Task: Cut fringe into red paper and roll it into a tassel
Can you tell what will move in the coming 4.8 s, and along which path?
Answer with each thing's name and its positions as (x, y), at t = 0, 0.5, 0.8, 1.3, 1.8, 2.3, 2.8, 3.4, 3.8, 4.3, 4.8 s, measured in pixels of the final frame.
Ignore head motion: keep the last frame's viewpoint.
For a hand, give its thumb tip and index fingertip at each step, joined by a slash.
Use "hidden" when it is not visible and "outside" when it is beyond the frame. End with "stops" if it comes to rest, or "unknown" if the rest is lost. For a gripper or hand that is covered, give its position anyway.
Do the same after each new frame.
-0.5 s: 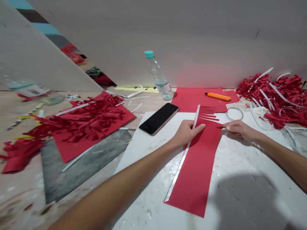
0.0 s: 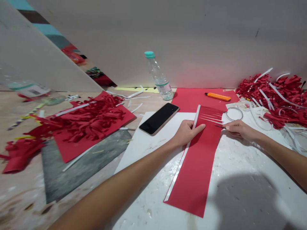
red paper strip with white tape edge: (198, 158) (198, 160) (199, 160) (200, 163) (202, 164) (203, 164) (208, 166) (208, 166) (208, 166) (199, 153) (199, 154)
left hand: (206, 126)/(196, 134) (209, 128)/(204, 135) (209, 127)/(203, 136) (212, 129)/(205, 138) (214, 131)/(211, 138) (215, 132)/(211, 140) (215, 133)/(207, 143) (216, 133)/(205, 143) (215, 133)/(206, 143) (205, 124)/(196, 134) (205, 124)/(193, 133)
right hand: (225, 129)/(236, 134) (223, 128)/(234, 134) (222, 128)/(233, 134) (221, 129)/(232, 135) (220, 130)/(225, 137) (220, 129)/(222, 137) (221, 129)/(228, 137) (221, 130)/(228, 137) (221, 129)/(228, 137) (227, 125)/(229, 133) (227, 127)/(228, 133)

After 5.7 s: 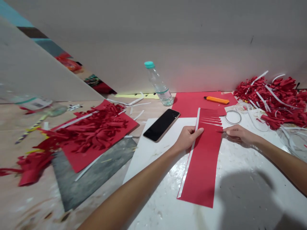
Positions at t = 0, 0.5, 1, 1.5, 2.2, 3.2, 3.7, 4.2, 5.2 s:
left hand: (206, 130)/(200, 139) (207, 129)/(202, 139) (206, 131)/(201, 139) (208, 131)/(204, 138) (208, 131)/(206, 136) (209, 132)/(207, 135) (209, 131)/(208, 134) (207, 131)/(205, 135) (206, 132)/(198, 139)

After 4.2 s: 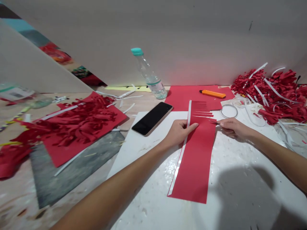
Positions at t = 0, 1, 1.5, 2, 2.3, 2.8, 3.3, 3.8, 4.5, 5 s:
red paper strip with white tape edge: (195, 151) (191, 153) (191, 153) (191, 153) (191, 153) (192, 153) (194, 155) (196, 157) (198, 159) (198, 160)
left hand: (199, 125)/(197, 130) (198, 126)/(189, 134) (199, 126)/(195, 132) (198, 126)/(190, 134) (198, 126)/(189, 134) (198, 126)/(193, 134) (202, 128)/(199, 134) (204, 128)/(202, 133) (208, 131)/(206, 135) (208, 131)/(204, 138)
right hand: (220, 125)/(226, 130) (219, 128)/(227, 133) (219, 128)/(222, 133) (220, 128)/(224, 132) (219, 128)/(226, 133) (219, 128)/(230, 132) (218, 127)/(230, 131) (217, 127)/(228, 132) (216, 129)/(222, 135) (216, 129)/(222, 136)

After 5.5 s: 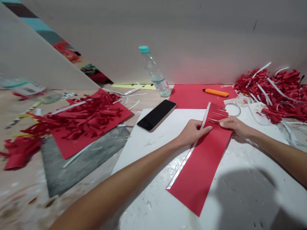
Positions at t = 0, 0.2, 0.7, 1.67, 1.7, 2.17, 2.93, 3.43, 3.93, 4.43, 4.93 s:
red paper strip with white tape edge: (203, 156) (203, 156) (204, 156) (204, 156) (205, 156) (205, 156) (198, 145) (197, 146) (197, 146) (197, 146) (199, 149)
small metal scissors: (219, 123) (218, 123) (218, 123) (219, 122) (219, 122) (220, 122) (225, 121) (222, 123) stops
left hand: (214, 128)/(210, 134) (213, 128)/(209, 135) (213, 128)/(208, 136) (215, 129)/(205, 137) (215, 129)/(204, 137) (214, 128)/(205, 137) (204, 121)/(198, 129) (204, 122)/(198, 129) unknown
right hand: (219, 124)/(223, 132) (218, 125)/(222, 132) (218, 125)/(221, 132) (219, 124)/(224, 132) (219, 124)/(224, 131) (219, 125)/(225, 132) (226, 120)/(224, 126) (224, 123)/(217, 126) (224, 123)/(217, 127) (223, 124)/(218, 128) (222, 124)/(232, 128)

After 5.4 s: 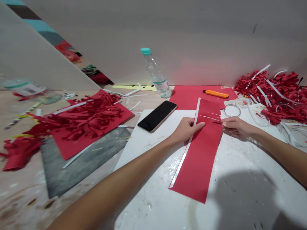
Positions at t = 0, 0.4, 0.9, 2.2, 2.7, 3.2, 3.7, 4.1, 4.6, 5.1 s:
red paper strip with white tape edge: (200, 149) (202, 151) (203, 153) (206, 155) (207, 157) (207, 157) (204, 152) (200, 145) stops
left hand: (208, 124)/(203, 130) (209, 125)/(206, 130) (211, 127)/(208, 132) (214, 129)/(209, 136) (214, 130)/(211, 137) (214, 130)/(212, 136) (210, 126)/(207, 133) (204, 122)/(202, 128) (204, 123)/(201, 129) (205, 124)/(200, 131)
right hand: (222, 125)/(230, 129) (221, 124)/(231, 129) (220, 126)/(227, 131) (220, 125)/(224, 132) (219, 125)/(222, 134) (219, 125)/(223, 133) (223, 124)/(230, 130) (228, 121)/(227, 127) (225, 126)/(230, 131) (225, 126)/(228, 131)

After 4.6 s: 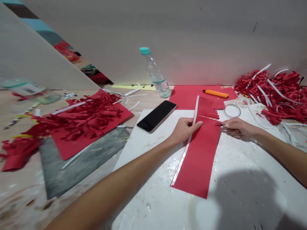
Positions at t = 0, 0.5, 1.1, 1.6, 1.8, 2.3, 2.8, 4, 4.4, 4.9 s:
red paper strip with white tape edge: (200, 146) (200, 147) (200, 147) (199, 147) (201, 148) (201, 149) (203, 151) (208, 152) (208, 153) (208, 156)
left hand: (204, 123)/(201, 129) (205, 124)/(200, 131) (204, 123)/(200, 130) (204, 124)/(201, 131) (205, 124)/(202, 131) (206, 124)/(203, 131) (208, 126)/(205, 133) (210, 128)/(200, 137) (210, 129)/(199, 137) (212, 130)/(203, 139)
right hand: (224, 126)/(230, 131) (225, 126)/(228, 131) (225, 126)/(226, 131) (224, 127)/(230, 131) (222, 126)/(232, 130) (222, 126)/(233, 130) (220, 126)/(229, 130) (219, 126)/(226, 132) (218, 126)/(221, 133) (218, 127)/(222, 134)

